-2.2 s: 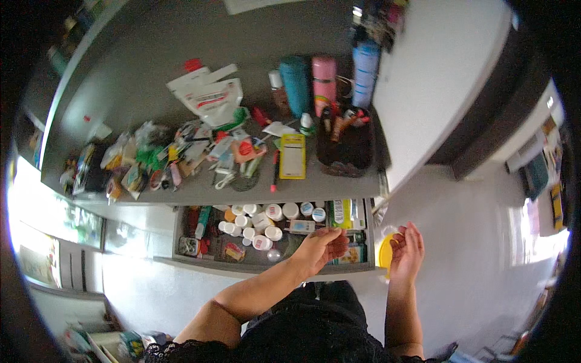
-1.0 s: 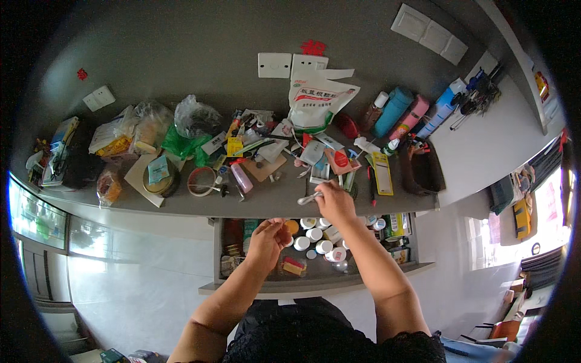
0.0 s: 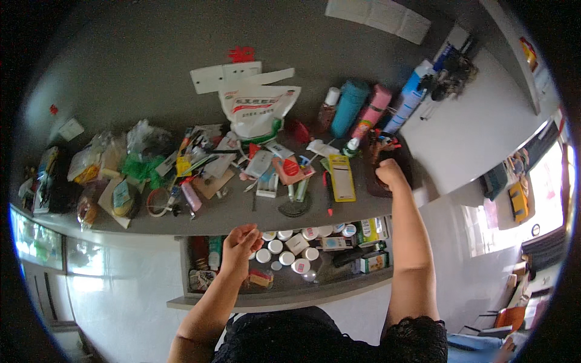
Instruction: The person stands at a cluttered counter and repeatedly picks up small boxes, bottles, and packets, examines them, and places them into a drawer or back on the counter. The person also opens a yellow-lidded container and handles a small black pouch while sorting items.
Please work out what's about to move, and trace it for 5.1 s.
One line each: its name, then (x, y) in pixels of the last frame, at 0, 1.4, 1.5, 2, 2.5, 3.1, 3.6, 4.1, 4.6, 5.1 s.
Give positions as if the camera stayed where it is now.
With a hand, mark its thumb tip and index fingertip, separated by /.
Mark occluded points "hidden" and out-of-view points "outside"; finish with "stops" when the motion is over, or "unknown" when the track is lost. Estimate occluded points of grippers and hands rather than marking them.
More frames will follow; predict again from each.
small white and grey box: (267, 184) (284, 213) (289, 215) (387, 171) stops
white and blue sachet: (259, 163) (259, 163) (259, 163) (259, 163) (259, 163) (254, 169) (240, 213) (235, 215) (231, 221) (228, 219)
pink sachet with red circle: (291, 169) (291, 169) (291, 169) (291, 169) (291, 169) (288, 169) (285, 170) (282, 184) (266, 197) (251, 230)
left hand: (254, 230)/(255, 228) (279, 224)/(282, 221) (283, 226)/(284, 220) (287, 234)/(287, 230) (270, 235)/(271, 230) (234, 215)/(244, 216) (233, 211)/(237, 207) (228, 212)/(234, 208) (236, 229)/(233, 212) (237, 233)/(238, 214)
right hand: (380, 171)/(381, 173) (292, 212)/(293, 190) (305, 207)/(305, 189) (393, 159)/(394, 157) (396, 148)/(397, 150) (270, 174)/(263, 164) (288, 184)/(289, 171) (291, 181)/(290, 179) (270, 208)/(272, 201) (267, 225)/(258, 229)

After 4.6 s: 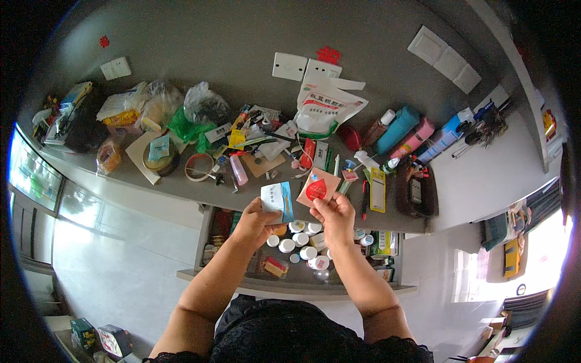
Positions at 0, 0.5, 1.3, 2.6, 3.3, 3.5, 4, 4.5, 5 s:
white and blue sachet: (277, 202) (285, 199) (271, 184) (196, 214) (220, 211) (247, 209) (262, 207) (263, 205) (280, 188)
pink sachet with red circle: (318, 188) (304, 214) (282, 221) (225, 199) (180, 172) stops
red card packet: (308, 152) (308, 152) (308, 152) (308, 152) (308, 152) (308, 152) (301, 154) (329, 154) (317, 195)
white sachet with green edge: (321, 155) (321, 155) (321, 155) (321, 155) (321, 155) (321, 154) (323, 155) (324, 156) (300, 189)
left hand: (279, 211)/(278, 195) (290, 214)/(291, 197) (277, 193)/(275, 180) (199, 214)/(199, 212) (217, 213)/(218, 210) (243, 209)/(244, 206) (259, 208)/(257, 207) (261, 205)/(261, 204) (288, 194)/(284, 187)
right hand: (318, 199)/(321, 193) (320, 212)/(314, 213) (286, 236)/(284, 229) (235, 204)/(234, 208) (282, 163)/(283, 160) (322, 151)/(326, 150) (297, 154)/(321, 149) (326, 151)/(333, 155) (312, 188)/(311, 194)

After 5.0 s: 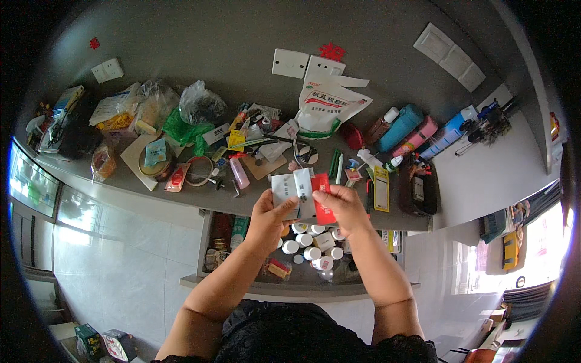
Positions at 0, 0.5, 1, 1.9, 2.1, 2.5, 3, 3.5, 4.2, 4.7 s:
white and blue sachet: (284, 193) (283, 205) (290, 210) (295, 197) (322, 205) (437, 185) hidden hidden hidden hidden
red card packet: (322, 199) (308, 210) (305, 212) (309, 202) (335, 211) (429, 188) (424, 180) (422, 186) stops
white sachet with green edge: (304, 191) (297, 200) hidden hidden hidden hidden hidden hidden hidden hidden
left hand: (292, 198)/(288, 191) (295, 215)/(291, 203) (305, 227)/(300, 207) (305, 212)/(301, 207) (319, 222)/(315, 215) (325, 235)/(321, 228) (325, 235)/(322, 229) (320, 236)/(317, 230) (277, 208)/(275, 205) (257, 201)/(256, 199)
right hand: (317, 191)/(316, 197) (310, 209)/(311, 210) (306, 215)/(311, 207) (311, 215)/(315, 218) (342, 218)/(346, 226) (430, 192)/(435, 196) (431, 189)/(436, 178) (434, 184)/(436, 179) (285, 147)/(284, 132) (280, 159)/(277, 150)

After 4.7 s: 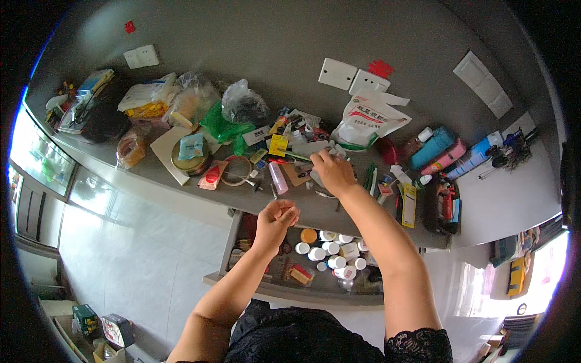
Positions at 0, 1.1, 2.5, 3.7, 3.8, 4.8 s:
light green strip packet: (299, 157) (320, 152) hidden (349, 172) stops
red paper cutout: hidden hidden (336, 184) (230, 164) (233, 163) (241, 165)
clear plastic wrapper: hidden hidden (331, 161) (331, 161) (331, 161) (343, 132)
left hand: (295, 208)/(293, 205) (312, 174)/(305, 164) (292, 181)/(314, 180) (217, 162)/(218, 163) (222, 163)/(224, 164) (292, 190)/(286, 186)
right hand: (318, 167)/(316, 158) (326, 160)/(330, 160) (342, 189)/(340, 183) (307, 219)/(306, 208) (307, 216)/(306, 206) (349, 151)/(348, 146)

